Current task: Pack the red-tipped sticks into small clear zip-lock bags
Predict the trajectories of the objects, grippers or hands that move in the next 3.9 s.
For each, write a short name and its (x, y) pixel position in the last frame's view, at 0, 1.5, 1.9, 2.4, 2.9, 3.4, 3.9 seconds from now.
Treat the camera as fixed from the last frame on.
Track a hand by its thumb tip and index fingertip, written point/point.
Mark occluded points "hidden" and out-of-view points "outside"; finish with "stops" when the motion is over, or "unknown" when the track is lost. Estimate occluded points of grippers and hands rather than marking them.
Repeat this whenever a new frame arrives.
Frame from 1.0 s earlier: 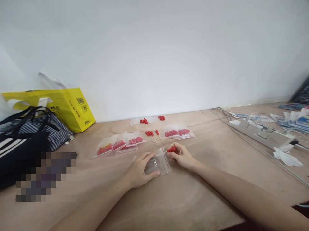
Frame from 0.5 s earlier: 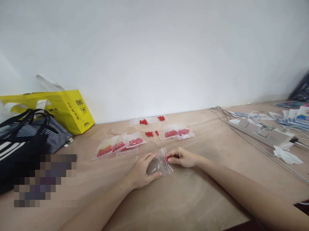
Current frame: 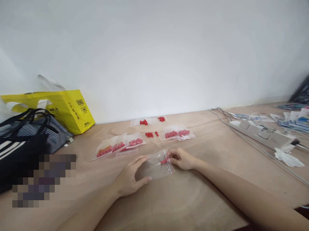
red-tipped stick: (159, 139) (158, 129) (182, 143) (166, 156) (158, 167) (157, 170) (157, 170)
left hand: (150, 177)/(151, 158) (143, 179)/(146, 162) (145, 177)/(147, 161) (146, 177)/(148, 160) (146, 177)/(148, 160) (146, 177)/(147, 161) (145, 180)/(147, 162)
right hand: (167, 162)/(167, 162) (159, 133)/(160, 125) (181, 139)/(185, 133) (169, 152)/(172, 151) (164, 165)/(161, 164) (166, 142)/(166, 142) unknown

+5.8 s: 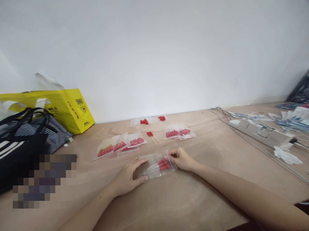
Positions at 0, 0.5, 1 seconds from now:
red-tipped stick: (154, 138) (154, 138) (167, 125)
right hand: (165, 158)/(168, 163) (158, 137)/(158, 133) (166, 132)/(165, 121)

